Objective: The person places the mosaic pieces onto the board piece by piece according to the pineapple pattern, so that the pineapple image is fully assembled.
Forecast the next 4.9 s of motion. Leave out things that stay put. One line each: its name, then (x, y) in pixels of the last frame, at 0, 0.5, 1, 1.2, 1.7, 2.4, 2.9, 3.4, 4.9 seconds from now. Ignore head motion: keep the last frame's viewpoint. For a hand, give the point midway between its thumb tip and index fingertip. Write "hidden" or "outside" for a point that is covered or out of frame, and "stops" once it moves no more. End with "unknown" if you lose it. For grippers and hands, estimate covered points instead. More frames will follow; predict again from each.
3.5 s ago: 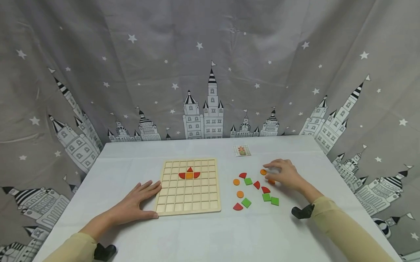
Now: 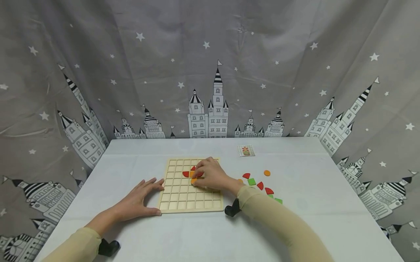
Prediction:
right hand: (186, 181) (185, 179) (204, 169) (219, 165) (244, 165) (259, 171) (261, 173) (263, 184) (258, 189)

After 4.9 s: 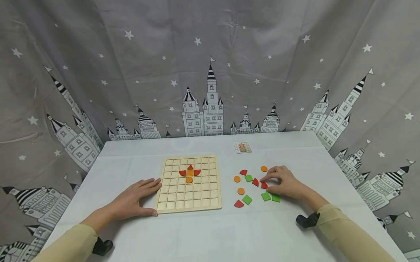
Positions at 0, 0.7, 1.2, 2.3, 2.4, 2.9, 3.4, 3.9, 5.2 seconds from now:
red quarter-circle tile: (264, 186) (264, 186) (264, 187) (264, 184) (264, 184) (261, 178) (225, 170) (202, 175) (197, 179)
right hand: (256, 185) (256, 187) (256, 187) (254, 185) (254, 184) (252, 181) (217, 171) (192, 176) (191, 178)

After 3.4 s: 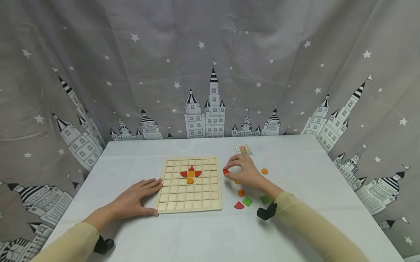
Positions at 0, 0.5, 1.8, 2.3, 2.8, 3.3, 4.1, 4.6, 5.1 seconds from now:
red quarter-circle tile: (226, 172) (203, 176) (198, 180) stops
right hand: (218, 173) (194, 177) (192, 179) (192, 179) (218, 165) (246, 178) (248, 181) stops

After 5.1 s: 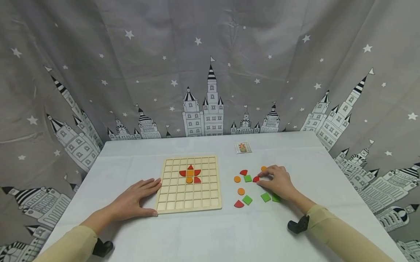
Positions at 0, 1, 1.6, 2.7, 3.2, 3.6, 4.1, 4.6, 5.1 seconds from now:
red quarter-circle tile: (256, 179) (241, 172) (196, 176) (182, 181) stops
right hand: (251, 179) (235, 172) (191, 176) (176, 180) (176, 180) (176, 180) (193, 167) (240, 160) (267, 169)

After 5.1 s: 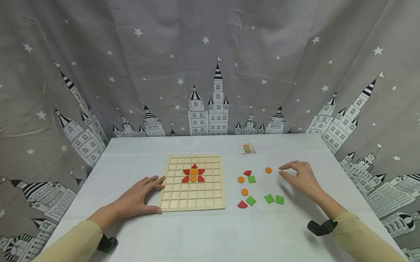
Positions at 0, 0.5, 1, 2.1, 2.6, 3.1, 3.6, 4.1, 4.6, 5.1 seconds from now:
green square tile: (280, 199) (280, 199) (280, 199) (280, 199) (280, 199) (280, 199) (280, 199) (280, 198) (280, 198) (270, 188)
right hand: (271, 170) (271, 184) (270, 191) (262, 170) (261, 169) (261, 170) (269, 186) (273, 199) (273, 199) (262, 189)

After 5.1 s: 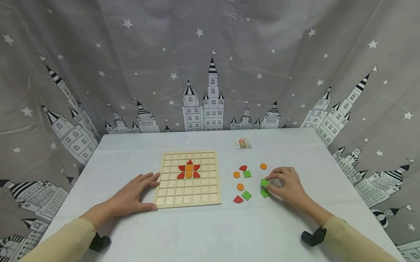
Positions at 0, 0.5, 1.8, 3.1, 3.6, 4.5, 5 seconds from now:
green square tile: (264, 183) (205, 179) (189, 182) stops
right hand: (257, 184) (198, 180) (183, 181) (256, 166) stops

